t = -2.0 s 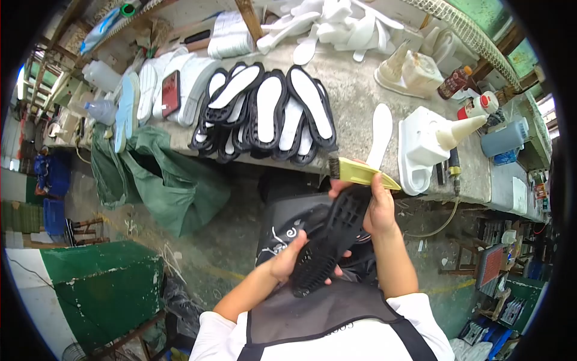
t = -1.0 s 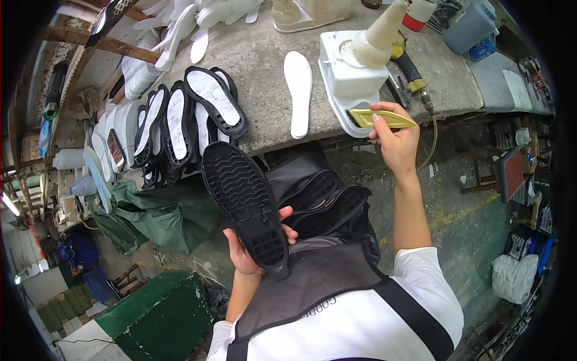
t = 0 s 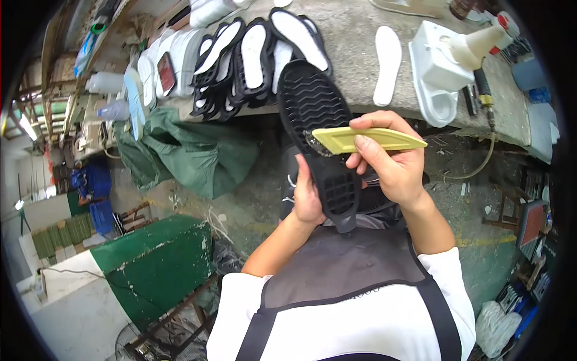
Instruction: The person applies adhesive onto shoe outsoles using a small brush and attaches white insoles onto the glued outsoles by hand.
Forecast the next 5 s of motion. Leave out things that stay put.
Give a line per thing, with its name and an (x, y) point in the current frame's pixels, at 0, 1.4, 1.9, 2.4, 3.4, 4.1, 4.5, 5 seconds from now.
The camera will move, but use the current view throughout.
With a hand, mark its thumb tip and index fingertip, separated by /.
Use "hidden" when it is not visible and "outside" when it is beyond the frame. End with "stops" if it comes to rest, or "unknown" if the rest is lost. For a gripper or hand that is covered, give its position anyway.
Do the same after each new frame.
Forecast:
yellow glue brush: (365, 140) (326, 240) (301, 226) (305, 200) (317, 235) (333, 182) (311, 226) (333, 224)
black rubber outsole: (321, 140) (233, 145) (236, 149) (260, 146) (306, 166) (316, 186) (311, 187) (313, 197)
left hand: (288, 155)/(349, 142) (211, 171)/(269, 132) (218, 178)/(286, 148) (240, 181)/(298, 146) (281, 144)/(322, 148) (299, 161)/(343, 185) (297, 162)/(329, 175) (297, 173)/(330, 203)
right hand: (361, 139)/(353, 127) (321, 237)/(308, 233) (302, 220)/(289, 221) (303, 198)/(288, 193) (321, 240)/(308, 239) (330, 200)/(326, 198) (311, 239)/(300, 241) (339, 231)/(328, 229)

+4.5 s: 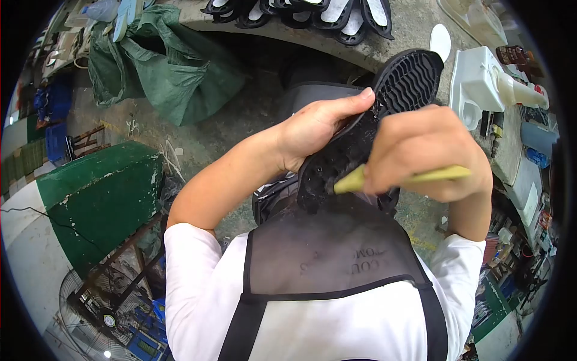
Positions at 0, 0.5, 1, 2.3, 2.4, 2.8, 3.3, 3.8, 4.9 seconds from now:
yellow glue brush: (398, 178) (420, 182) (454, 174) (457, 63) (422, 57) (398, 59) (469, 74) (460, 66) (377, 83)
black rubber outsole: (368, 131) (372, 142) (370, 137) (330, 42) (327, 45) (343, 44) (341, 62) (395, 59) (349, 72)
white insole: (440, 42) (440, 42) (440, 42) (415, 22) (366, 21) (351, 33) (444, 53) (440, 54) (436, 58)
white insole: hidden hidden hidden hidden hidden hidden (342, 56) (395, 54) (350, 60)
left hand: (364, 95)/(393, 125) (371, 106)/(386, 156) (362, 108)/(377, 145) (296, 20)/(356, 30) (303, 13)/(359, 18) (352, 56)/(361, 32) (348, 54)/(362, 49) (413, 67)/(416, 49) (308, 31)/(363, 44)
right hand: (391, 195)/(377, 194) (426, 193)/(412, 187) (460, 192)/(446, 181) (473, 71)/(471, 57) (439, 65)/(436, 50) (408, 63)/(404, 51) (473, 82)/(474, 72) (461, 67)/(462, 60) (380, 115)/(372, 90)

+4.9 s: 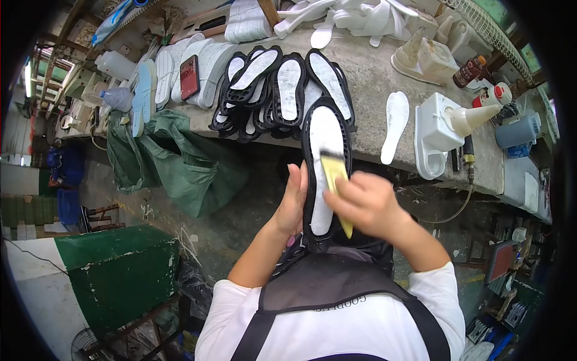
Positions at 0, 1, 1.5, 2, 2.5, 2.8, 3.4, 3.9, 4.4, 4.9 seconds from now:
yellow glue brush: (336, 188) (391, 131) (399, 109) (465, 175) (447, 182) (420, 149) (417, 190) (467, 189) (450, 171) (435, 185)
black rubber outsole: (325, 171) (305, 135) (360, 121) (334, 135) (350, 181) (362, 192) (312, 72) stops
black rubber outsole: hidden hidden hidden (391, 198) (391, 198) (384, 200) (374, 203) (367, 205) (357, 187) (352, 209)
white insole: (325, 162) (367, 120) (386, 105) (376, 113) stops
white insole: hidden (306, 132) (360, 118) (334, 131) (351, 177) (364, 188) (312, 70) stops
left hand: (287, 164)/(329, 153) (287, 127)/(330, 121) (361, 100)/(382, 110) (342, 128)/(361, 125) (365, 213)/(369, 173) (368, 222)/(370, 179) (291, 51)/(271, 49) (348, 219)/(356, 196) (339, 210)/(341, 174) (326, 206)/(368, 206)
right hand: (342, 208)/(333, 194) (388, 128)/(386, 121) (397, 108)/(396, 102) (468, 172)/(466, 165) (454, 179)/(450, 172) (413, 156)/(413, 142) (418, 189)/(419, 180) (467, 186)/(467, 178) (450, 169)/(448, 161) (440, 183)/(436, 174)

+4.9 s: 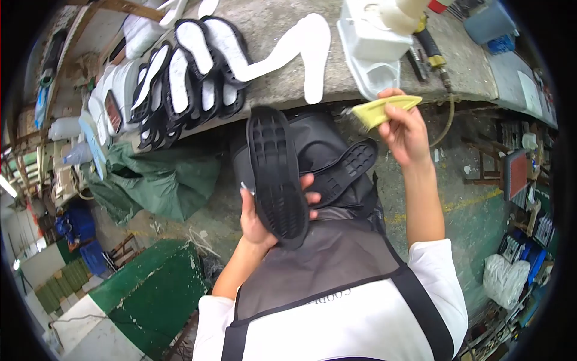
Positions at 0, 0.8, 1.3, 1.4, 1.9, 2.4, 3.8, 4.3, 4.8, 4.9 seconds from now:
yellow glue brush: (382, 110) (253, 187) (270, 203) (270, 205) (283, 223) (253, 229) (222, 186) (227, 207) (250, 196) (259, 193)
black rubber outsole: (276, 176) (226, 151) (219, 152) (218, 154) (230, 157) (251, 165) (259, 183) (254, 175) (261, 192) (261, 196)
left hand: (233, 189)/(295, 167) (183, 188)/(244, 138) (177, 173)/(216, 128) (176, 170)/(216, 125) (182, 164)/(225, 129) (199, 155)/(238, 144) (196, 161)/(268, 161) (192, 154)/(260, 160) (189, 165)/(277, 177) (190, 168)/(276, 177)
right hand: (389, 105)/(380, 94) (250, 184)/(244, 177) (269, 202)/(258, 195) (270, 204)/(258, 198) (284, 224)/(270, 223) (253, 234)/(238, 241) (223, 208)/(224, 207) (229, 216)/(224, 222) (245, 208)/(247, 210) (259, 205)/(260, 203)

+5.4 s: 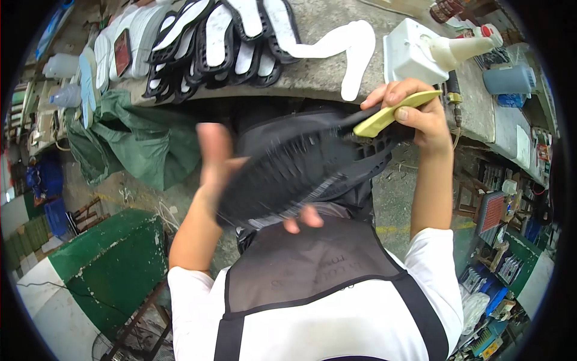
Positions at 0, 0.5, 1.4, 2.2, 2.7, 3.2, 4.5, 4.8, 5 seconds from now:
yellow glue brush: (395, 112) (437, 113) (351, 124) (381, 197) (345, 194) (325, 186) (324, 211) (317, 214) (341, 192)
black rubber outsole: (302, 167) (313, 135) (305, 111) (278, 94) (246, 85) (256, 88) (311, 155) (311, 168) (313, 178)
left hand: (212, 121)/(317, 146) (281, 123)/(333, 128) (269, 121)/(336, 127) (225, 100)/(309, 88) (213, 105)/(305, 89) (225, 116)/(318, 103) (284, 103)/(340, 127) (285, 110)/(343, 144) (286, 114)/(347, 161)
right hand: (401, 114)/(388, 99) (437, 109)/(435, 101) (348, 118)/(340, 110) (375, 199)/(367, 195) (335, 199)/(332, 187) (322, 182)/(318, 177) (325, 218)/(313, 218) (318, 215)/(305, 217) (341, 198)/(329, 203)

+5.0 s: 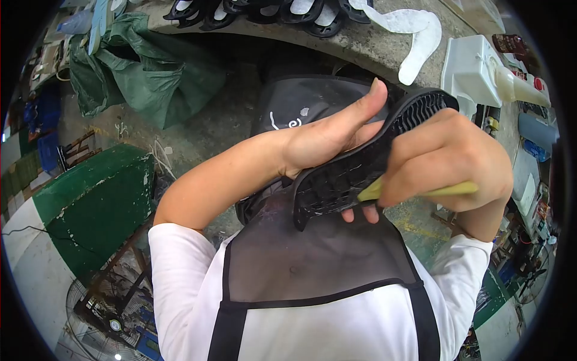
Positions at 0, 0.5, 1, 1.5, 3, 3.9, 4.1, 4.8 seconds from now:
yellow glue brush: (415, 190) (409, 214) (438, 197) (461, 106) (389, 153) (401, 51) (384, 49) (385, 26)
black rubber outsole: (370, 158) (369, 159) (379, 164) (376, 121) (298, 58) (335, 71) (325, 67) (322, 62)
white insole: (395, 21) (395, 21) (395, 21) (395, 21) (312, 143) (330, 70) (322, 67) (319, 63)
left hand: (373, 74)/(402, 149) (375, 84)/(393, 121) (375, 91)/(396, 147) (333, 63)/(383, 97) (203, 42)/(333, 53) (334, 112)/(342, 62) (318, 104)/(330, 64) (317, 94)/(328, 57)
right hand: (410, 196)/(400, 198) (404, 217)/(393, 217) (438, 205)/(429, 198) (453, 106)/(460, 88) (381, 145)/(387, 144) (402, 46)/(405, 34) (388, 45)/(391, 32) (386, 19)/(384, 12)

